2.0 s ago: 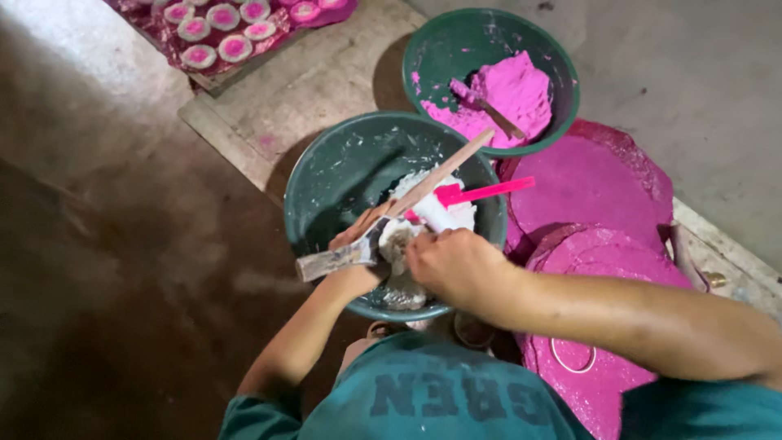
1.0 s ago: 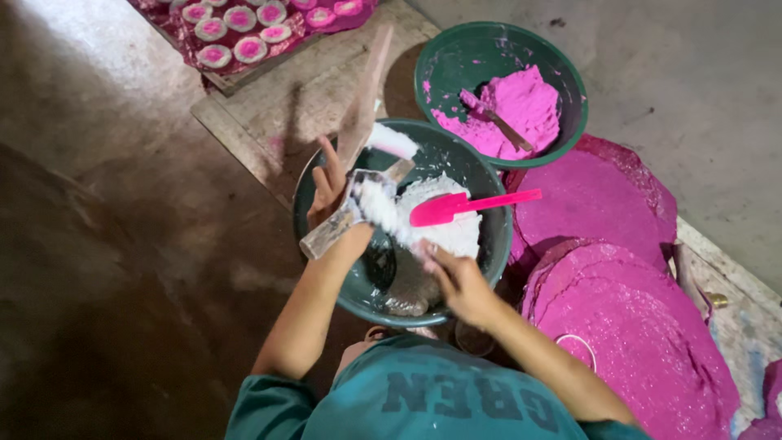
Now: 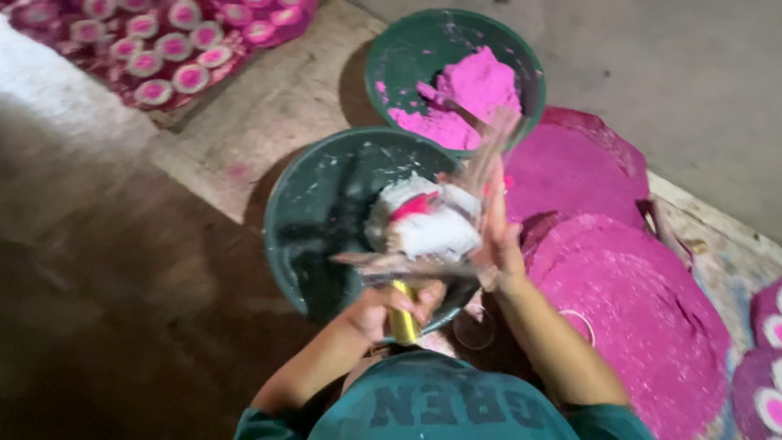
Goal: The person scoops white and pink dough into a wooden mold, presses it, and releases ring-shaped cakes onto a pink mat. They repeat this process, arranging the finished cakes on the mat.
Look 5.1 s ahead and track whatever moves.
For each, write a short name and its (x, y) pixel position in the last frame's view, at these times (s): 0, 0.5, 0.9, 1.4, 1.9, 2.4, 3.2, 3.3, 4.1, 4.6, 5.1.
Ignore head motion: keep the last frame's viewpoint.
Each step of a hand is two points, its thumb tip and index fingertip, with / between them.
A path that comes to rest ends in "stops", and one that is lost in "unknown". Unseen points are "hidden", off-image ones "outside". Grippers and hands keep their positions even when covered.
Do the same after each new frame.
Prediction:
wooden dough press with brass barrel: (428, 254) (558, 358) (701, 360) outside outside (714, 365) (662, 315) (660, 309) outside outside outside
wooden-handled knife for white dough: (432, 259) (445, 289) stops
thin white guide ring: (572, 331) (572, 331) (572, 331) (572, 331) (598, 325) (587, 331) (587, 331) (587, 331) (596, 323) (595, 330) (598, 332)
left hand: (408, 303)/(424, 297) (524, 358)/(536, 320) (654, 374)/(668, 350) (606, 322)/(605, 305) (630, 350)/(636, 340) (659, 280)/(684, 264) (584, 236)/(601, 241) (578, 226)/(601, 234) (628, 304)/(646, 298) (605, 349)/(610, 345) (609, 351)/(617, 347)
right hand: (498, 232)/(454, 181) (623, 415)/(649, 387) outside/(756, 333) outside outside/(773, 374) (775, 399)/(717, 420) (706, 339)/(693, 367) (699, 335)/(688, 358) outside/(781, 409) outside/(762, 430) outside/(768, 431)

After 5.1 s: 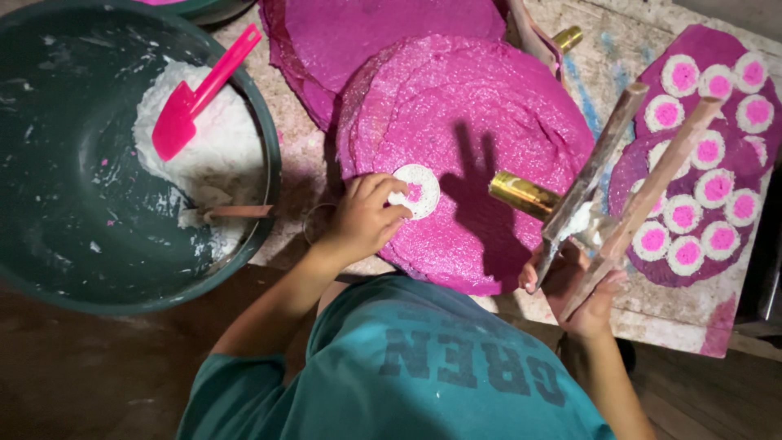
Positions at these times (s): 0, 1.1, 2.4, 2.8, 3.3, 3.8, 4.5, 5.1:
wooden dough press with brass barrel: (590, 227) (575, 225) (555, 187) (466, 139) (436, 119) (430, 99) (584, 130) (608, 196)
thin white guide ring: (413, 192) (408, 191) (424, 130) (423, 131) (422, 132) (420, 134) (415, 137) (420, 143)
left hand: (400, 222)/(403, 216) (392, 206)/(406, 195) (415, 130)/(411, 89) (353, 23)/(396, 49) (340, 44)/(362, 65) (332, 6)/(354, 34) (430, 168)/(409, 95) (431, 174)/(413, 101)
right hand: (630, 279)/(543, 244) (613, 278)/(535, 243) (596, 237)/(526, 219) (514, 141)/(497, 185) (473, 129)/(485, 164) (460, 117)/(464, 129) (617, 176)/(565, 197) (630, 241)/(569, 224)

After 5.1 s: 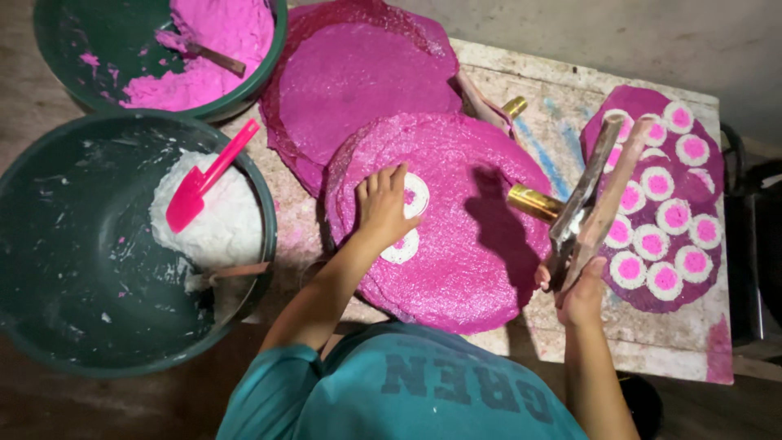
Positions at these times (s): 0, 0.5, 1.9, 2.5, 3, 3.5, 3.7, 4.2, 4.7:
wooden dough press with brass barrel: (580, 222) (593, 241) (51, 313) outside outside (33, 314) (21, 301) outside outside
wooden-handled knife for white dough: (230, 274) (230, 274) hidden (163, 227) (177, 290) (85, 296) (68, 288) (50, 280) (43, 290)
thin white guide ring: (407, 194) (467, 192) hidden hidden hidden (408, 160) stops
left hand: (422, 221)/(398, 161) (490, 234)/(489, 152) (47, 355)/(87, 348) outside outside (79, 308)/(39, 280) (51, 305)/(24, 280) (1, 299)/outside outside
right hand: (608, 260)/(554, 253) (593, 291)/(560, 282) (30, 231)/outside (158, 239)/(138, 231) (166, 283)/(143, 289) (47, 322)/(37, 309) (48, 309)/(16, 297) (40, 302)/(18, 293) outside

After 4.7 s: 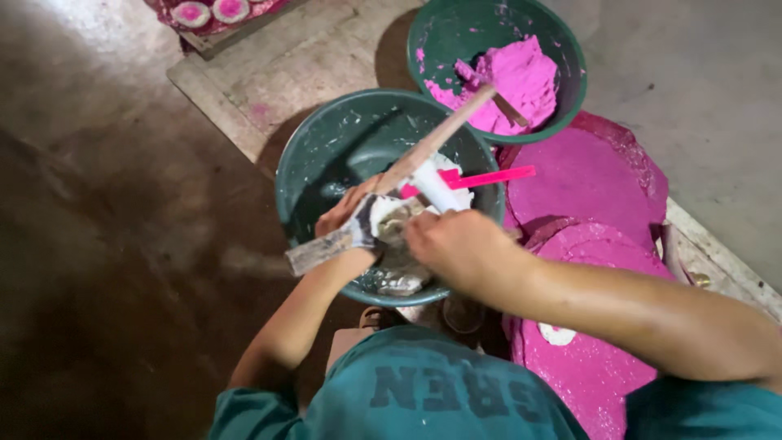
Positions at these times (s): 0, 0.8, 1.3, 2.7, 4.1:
wooden dough press with brass barrel: (381, 210) (358, 171) (370, 182) outside outside
wooden-handled knife for white dough: (406, 225) (425, 190) (447, 235) (483, 264) (483, 264)
thin white guide ring: (635, 291) (635, 291) (635, 291) (635, 291) (599, 343)
round glossy pink mat: (605, 328) (605, 328) (605, 328) (602, 330) (636, 334)
left hand: (390, 220)/(384, 173) (383, 183)/(356, 145) (372, 213)/(374, 207) (612, 241)/(611, 224) (604, 370)/(638, 314)
right hand: (432, 242)/(425, 225) (443, 217)/(435, 201) (439, 243)/(437, 207) outside outside

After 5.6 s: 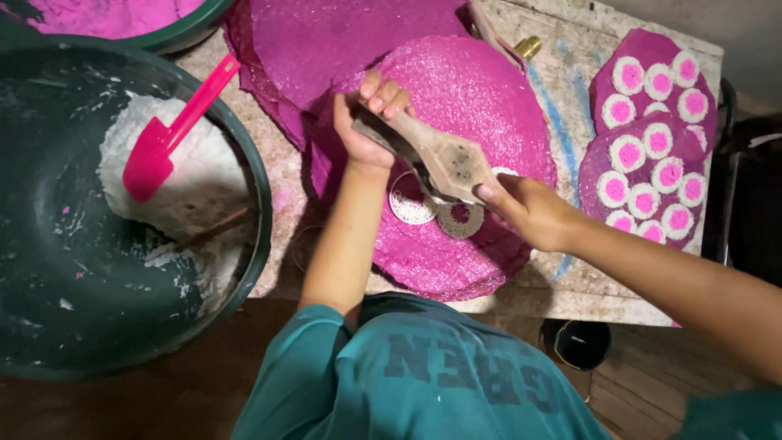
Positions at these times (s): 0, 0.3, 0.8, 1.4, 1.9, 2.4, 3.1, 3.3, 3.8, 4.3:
wooden dough press with brass barrel: (442, 165) (428, 170) (502, 134) (630, 210) (643, 231) (603, 223) (465, 182) (436, 168) (440, 159) (442, 170)
thin white guide ring: (414, 198) (414, 198) (414, 198) (428, 191) (408, 158) (411, 178) (423, 193) stops
round glossy pink mat: (452, 165) (452, 165) (452, 165) (452, 165) (462, 183) (473, 197) stops
left hand: (340, 94)/(364, 99) (326, 94)/(351, 101) (415, 86)/(438, 75) (432, 222)/(421, 140) (360, 174)/(342, 134) (407, 211)/(410, 206) (345, 85)/(382, 112) (310, 80)/(346, 107) (328, 76)/(356, 106) (337, 86)/(361, 114)
right hand: (483, 187)/(489, 206) (470, 194)/(468, 211) (552, 170)/(546, 174) (660, 274)/(600, 222) (662, 290)/(616, 243) (628, 284)/(582, 233) (506, 195)/(504, 231) (476, 186)/(473, 191) (476, 180)/(488, 174) (477, 183)/(482, 203)

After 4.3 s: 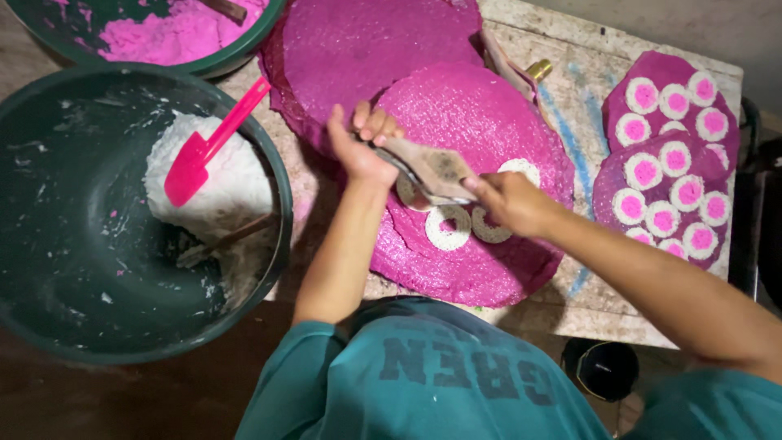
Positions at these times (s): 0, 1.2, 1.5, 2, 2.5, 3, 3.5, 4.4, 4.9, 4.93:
wooden dough press with brass barrel: (434, 171) (574, 197) (585, 204) (584, 204) (467, 394) outside (66, 292) outside outside outside
wooden-handled knife for white dough: (229, 238) (229, 238) (229, 238) (229, 238) (229, 238) (229, 238) (196, 244) (139, 254) (137, 284) (121, 283)
thin white guide ring: (417, 187) (412, 190) (411, 188) (400, 138) (370, 122) stops
left hand: (336, 103)/(358, 126) (415, 213)/(431, 182) (417, 219)/(413, 153) (433, 175)/(417, 70) (459, 393)/(485, 351) (253, 418)/(267, 399) (67, 340)/(110, 310) outside outside outside
right hand: (466, 180)/(476, 200) (598, 242)/(555, 229) (606, 252)/(561, 238) (593, 258)/(559, 239) (504, 388)/(496, 318) outside/(362, 435) (70, 207)/outside (166, 245)/(176, 241) (170, 266)/(160, 260) (158, 264)/(150, 258)

